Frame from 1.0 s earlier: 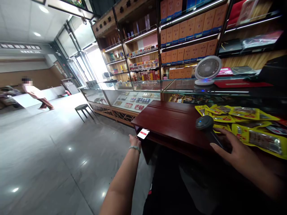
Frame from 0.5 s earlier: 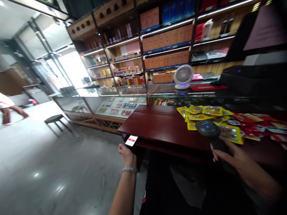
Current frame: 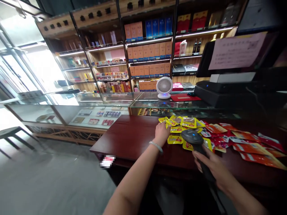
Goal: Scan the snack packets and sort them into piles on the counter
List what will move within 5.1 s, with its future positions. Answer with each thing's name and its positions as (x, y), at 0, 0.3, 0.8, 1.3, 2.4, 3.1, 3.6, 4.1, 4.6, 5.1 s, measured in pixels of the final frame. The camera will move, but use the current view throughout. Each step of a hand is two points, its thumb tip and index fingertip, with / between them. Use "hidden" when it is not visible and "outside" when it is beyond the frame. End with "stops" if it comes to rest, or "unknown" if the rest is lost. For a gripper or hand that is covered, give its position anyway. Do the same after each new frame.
black handheld barcode scanner: (197, 148) (196, 140) (185, 139) (164, 146) (164, 131) (179, 130) (169, 128) (179, 130) (183, 127) (170, 122)
yellow snack packet: (165, 121) (165, 121) (165, 121) (147, 132) (135, 122) (138, 119) stops
yellow snack packet: hidden hidden hidden hidden hidden (168, 110) (161, 109) (149, 113) (152, 109) (152, 109)
yellow snack packet: hidden hidden hidden hidden (164, 119) (164, 119) (164, 119) (164, 119) (166, 119) (156, 118)
left hand: (171, 126)/(169, 124) (178, 124)/(170, 121) (167, 125)/(160, 123) (148, 135)/(145, 132) (135, 127)/(131, 125) (161, 129)/(158, 128) (152, 127)/(149, 126) (141, 120)/(137, 118) (163, 118)/(159, 119) (149, 113)/(148, 115)
right hand: (193, 151)/(194, 148) (191, 145)/(193, 142) (182, 148)/(185, 144) (159, 150)/(161, 150) (161, 132)/(162, 134) (176, 131)/(177, 134) (167, 130)/(166, 133) (177, 131)/(177, 134) (180, 126)/(181, 130) (168, 121)/(170, 126)

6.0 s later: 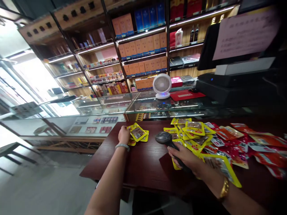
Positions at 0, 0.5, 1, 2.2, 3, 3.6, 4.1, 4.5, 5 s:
black handheld barcode scanner: (169, 145) (191, 143) (185, 145) (191, 148) (194, 149) (183, 151) (193, 145) (200, 144) (189, 145)
yellow snack packet: (172, 133) (170, 134) (158, 129) (131, 134) (131, 134) hidden hidden hidden hidden
yellow snack packet: (181, 156) (181, 156) (181, 156) (181, 156) (177, 145) (132, 132) (137, 142) stops
yellow snack packet: hidden hidden hidden (182, 121) (182, 121) (182, 121) (182, 121) (180, 119) (164, 127)
left hand: (129, 127)/(128, 127) (167, 130)/(162, 133) (152, 122)/(150, 124) (154, 130)/(150, 128) (162, 134)/(163, 134) (139, 124)/(136, 124) (172, 118)/(166, 122) (175, 121)/(169, 120) (158, 126)/(153, 126)
right hand: (167, 146)/(170, 150) (187, 143)/(189, 147) (183, 146)/(185, 151) (188, 152)/(191, 156) (194, 152)/(194, 157) (182, 153)/(182, 157) (193, 147)/(192, 152) (200, 146)/(199, 152) (188, 147)/(188, 152)

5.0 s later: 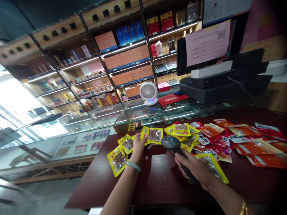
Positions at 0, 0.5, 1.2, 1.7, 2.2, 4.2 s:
black handheld barcode scanner: (176, 150) (168, 159) (190, 155) (206, 150) (182, 155) (167, 161)
yellow snack packet: (152, 135) (133, 157) (133, 161) (133, 161) (133, 161) hidden
yellow snack packet: hidden hidden hidden hidden (187, 132) (149, 151)
left hand: (147, 134)/(143, 135) (126, 150)/(122, 150) (168, 131)/(165, 135) (176, 133)/(171, 131) unknown
right hand: (175, 153)/(176, 157) (167, 164)/(170, 168) (190, 160)/(190, 164) (205, 152)/(207, 160) (181, 159)/(183, 164) (165, 165)/(169, 171)

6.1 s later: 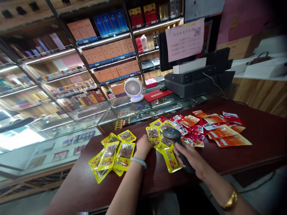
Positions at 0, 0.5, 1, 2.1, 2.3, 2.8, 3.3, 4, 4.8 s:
black handheld barcode scanner: (176, 142) (166, 143) (145, 148) (181, 146) (179, 143) (161, 145) (131, 153) (165, 143) (164, 144)
yellow snack packet: (153, 137) (148, 137) hidden (120, 147) (120, 147) (120, 147) hidden hidden hidden
yellow snack packet: hidden hidden (163, 141) (166, 139) (161, 136) (144, 140) (110, 149) (113, 150) (113, 150)
yellow snack packet: hidden hidden hidden hidden hidden hidden (155, 139) (152, 137) (149, 136)
left hand: (156, 142)/(149, 139) (148, 145)/(144, 142) unknown
right hand: (174, 143)/(175, 147) (163, 145)/(166, 150) (141, 150)/(144, 153) (179, 148)/(181, 153) (177, 146)/(180, 151) (159, 148)/(161, 152) (128, 156)/(133, 159) (163, 147)/(166, 152) (161, 146)/(165, 151)

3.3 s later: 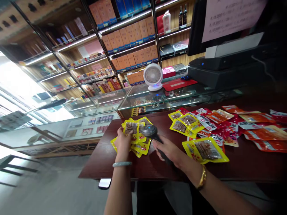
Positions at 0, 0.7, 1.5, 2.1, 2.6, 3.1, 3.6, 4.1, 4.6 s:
black handheld barcode scanner: (154, 137) (192, 134) (190, 134) (163, 135) (161, 136) (189, 130) (193, 128) (168, 129) (153, 136)
yellow snack packet: (181, 127) (175, 126) (170, 125) (142, 125) (131, 130) (129, 131) (129, 131) (129, 131) hidden
yellow snack packet: (176, 116) (176, 116) (176, 116) (176, 116) (176, 116) (176, 116) (172, 118) (154, 124) (131, 129)
left hand: (131, 130)/(123, 128) (171, 128)/(167, 125) (168, 128)/(161, 122) (140, 129)/(132, 126) (133, 129)/(123, 125) (171, 117)/(167, 114) (166, 114)/(164, 114) (146, 120)/(145, 120) (122, 126)/(120, 128)
right hand: (152, 139)/(155, 143) (190, 137)/(191, 143) (188, 135)/(190, 141) (160, 138)/(164, 144) (159, 139)/(163, 143) (187, 130)/(188, 136) (192, 128)/(190, 134) (166, 130)/(169, 136) (150, 137)/(155, 142)

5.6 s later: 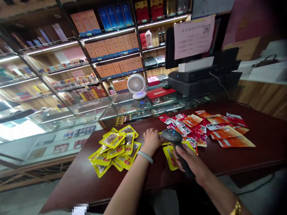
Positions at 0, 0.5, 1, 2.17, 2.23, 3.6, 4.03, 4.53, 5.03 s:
black handheld barcode scanner: (176, 144) (171, 144) (150, 150) (142, 151) (148, 151) (174, 163) (140, 153) (128, 152) (156, 138)
yellow snack packet: (163, 139) (155, 134) (141, 131) (109, 138) (106, 143) hidden hidden hidden hidden
yellow snack packet: (171, 158) (171, 158) (171, 158) (171, 158) (171, 158) (148, 150) (107, 143) (101, 146) hidden
left hand: (163, 139)/(159, 133) (151, 132)/(149, 131) (134, 134)/(135, 131) (111, 138)/(106, 134) (122, 137)/(117, 132) (145, 153)/(140, 153) (104, 146)/(98, 146) (96, 151)/(94, 153) unknown
right hand: (175, 146)/(176, 152) (170, 147)/(171, 153) (148, 152)/(152, 157) (140, 154)/(143, 158) (146, 155)/(149, 158) (172, 169)/(172, 172) (136, 158)/(142, 163) (125, 156)/(130, 157) (155, 141)/(157, 144)

